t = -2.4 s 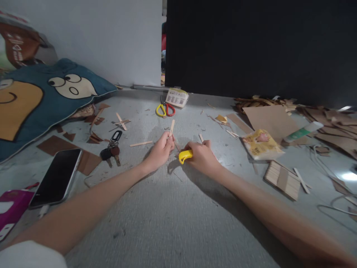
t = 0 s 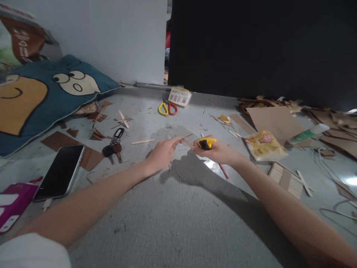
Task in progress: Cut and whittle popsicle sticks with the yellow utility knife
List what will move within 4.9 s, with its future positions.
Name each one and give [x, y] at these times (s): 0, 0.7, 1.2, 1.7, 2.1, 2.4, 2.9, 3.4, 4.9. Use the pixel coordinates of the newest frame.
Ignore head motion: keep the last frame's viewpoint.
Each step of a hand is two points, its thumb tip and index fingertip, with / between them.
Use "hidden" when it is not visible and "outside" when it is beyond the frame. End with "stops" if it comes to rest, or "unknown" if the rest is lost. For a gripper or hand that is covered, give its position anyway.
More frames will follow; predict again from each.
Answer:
yellow utility knife: [206, 144] [204, 143] [200, 146] [206, 166] [209, 168] [208, 167] [208, 169] [208, 168] [191, 149]
wooden popsicle stick: [184, 138] [179, 129] [182, 131] [193, 142] [195, 149] [196, 149] [198, 157] [197, 153] [188, 158]
left hand: [175, 146]/[183, 145] [178, 136]/[180, 142] [179, 139]/[182, 143] [175, 148]/[190, 136] [182, 153]/[195, 140] [180, 152]/[196, 141] [183, 156]/[203, 150] [182, 154]/[199, 145] [186, 161]/[182, 160]
right hand: [190, 150]/[205, 153] [186, 142]/[199, 152] [188, 146]/[203, 153] [192, 150]/[196, 157] [194, 154]/[192, 155] [195, 153]/[193, 155] [196, 153]/[195, 155] [198, 154]/[192, 156] [184, 150]/[191, 155]

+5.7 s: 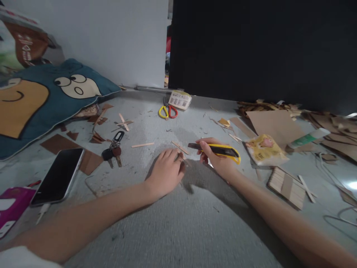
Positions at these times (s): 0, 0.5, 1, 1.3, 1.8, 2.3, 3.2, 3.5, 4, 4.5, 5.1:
yellow utility knife: [218, 150] [212, 164] [210, 165] [210, 163] [209, 165] [210, 167] [210, 155] [209, 166] [211, 165] [211, 163] [210, 146]
left hand: [182, 164]/[184, 158] [187, 168]/[186, 152] [186, 168]/[184, 150] [188, 168]/[185, 152] [189, 170]/[185, 152] [192, 170]/[185, 150] stops
right hand: [199, 141]/[196, 145] [193, 157]/[193, 161] [191, 159]/[190, 163] [190, 156]/[191, 163] [191, 158]/[192, 164] [193, 158]/[195, 166] [192, 149]/[198, 158] [193, 155]/[197, 165] [194, 157]/[196, 164] [193, 154]/[199, 163] [195, 145]/[197, 151]

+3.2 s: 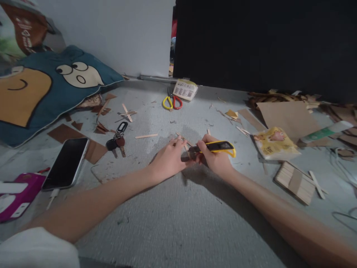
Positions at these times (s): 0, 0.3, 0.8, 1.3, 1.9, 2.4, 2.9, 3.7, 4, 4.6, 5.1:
yellow utility knife: [215, 147] [214, 158] [216, 158] [215, 155] [215, 138] [222, 144] [222, 147] [220, 164] [217, 163] [215, 165] [212, 166]
left hand: [193, 161]/[188, 142] [193, 161]/[189, 142] [192, 161]/[188, 142] [194, 160]/[189, 141] [192, 161]/[187, 142] [190, 160]/[190, 141] [189, 161]/[192, 140] [191, 159]/[197, 139] [190, 158]/[197, 139] [189, 158]/[197, 142] [189, 158]/[198, 144]
right hand: [196, 140]/[202, 150] [196, 147]/[201, 157] [198, 149]/[199, 156] [197, 145]/[203, 155] [199, 136]/[201, 143] [205, 136]/[205, 144] [205, 138]/[205, 146] [201, 152]/[198, 155] [200, 151]/[198, 155] [199, 153]/[197, 156] [197, 152]/[198, 158]

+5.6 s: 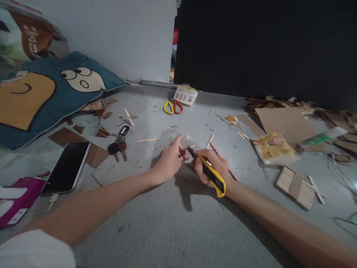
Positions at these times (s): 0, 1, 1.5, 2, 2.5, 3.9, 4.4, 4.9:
yellow utility knife: [209, 171] [211, 166] [220, 160] [215, 164] [209, 165] [211, 152] [218, 148] [198, 149]
wooden popsicle stick: [187, 145] [190, 137] [192, 137] [193, 137] [190, 137] [186, 135] [176, 130] [186, 137]
left hand: [185, 156]/[188, 142] [187, 147]/[187, 156] [190, 146]/[187, 154] [190, 147]/[187, 155] [188, 144]/[185, 153] [183, 143]/[182, 151] [177, 133]/[175, 142] [186, 141]/[186, 147]
right hand: [197, 161]/[193, 156] [196, 154]/[196, 149] [202, 146]/[203, 148] [199, 149]/[200, 149] [196, 150]/[195, 150] [196, 139]/[195, 142] [205, 135]/[201, 135] [181, 139]/[186, 142]

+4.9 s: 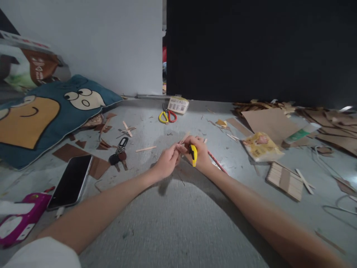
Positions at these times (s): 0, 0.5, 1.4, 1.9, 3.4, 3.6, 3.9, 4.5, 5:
yellow utility knife: [193, 153] [194, 157] [205, 166] [205, 168] [208, 153] [208, 154] [210, 151] [207, 166] [188, 162]
left hand: [182, 147]/[183, 153] [182, 146]/[178, 158] [179, 146]/[180, 155] [180, 148]/[180, 157] [181, 145]/[179, 155] [182, 145]/[179, 155] [181, 144]/[178, 155] [180, 144]/[179, 154] [179, 150]/[183, 154]
right hand: [177, 145]/[182, 148] [184, 143]/[184, 151] [188, 154]/[186, 148] [188, 154]/[186, 149] [191, 143]/[188, 146] [190, 144]/[186, 147] [192, 143]/[189, 145] [193, 147]/[188, 147] [185, 147]/[178, 144]

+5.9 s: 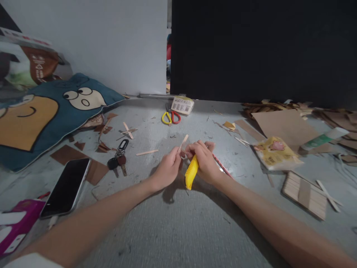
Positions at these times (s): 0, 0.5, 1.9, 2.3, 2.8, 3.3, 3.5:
yellow utility knife: [192, 170] [219, 177] [192, 173] [191, 173] [192, 170] [184, 171] [182, 170]
left hand: [182, 152]/[182, 160] [180, 148]/[181, 157] [183, 160]/[185, 160] [183, 159]/[184, 161] [182, 157]/[184, 161] [183, 169]/[184, 158] [183, 169]/[184, 156]
right hand: [188, 151]/[186, 155] [199, 156]/[192, 152] [187, 152]/[184, 154] [186, 152]/[183, 153] [187, 150]/[186, 154] [189, 153]/[183, 153] [187, 155]/[182, 154]

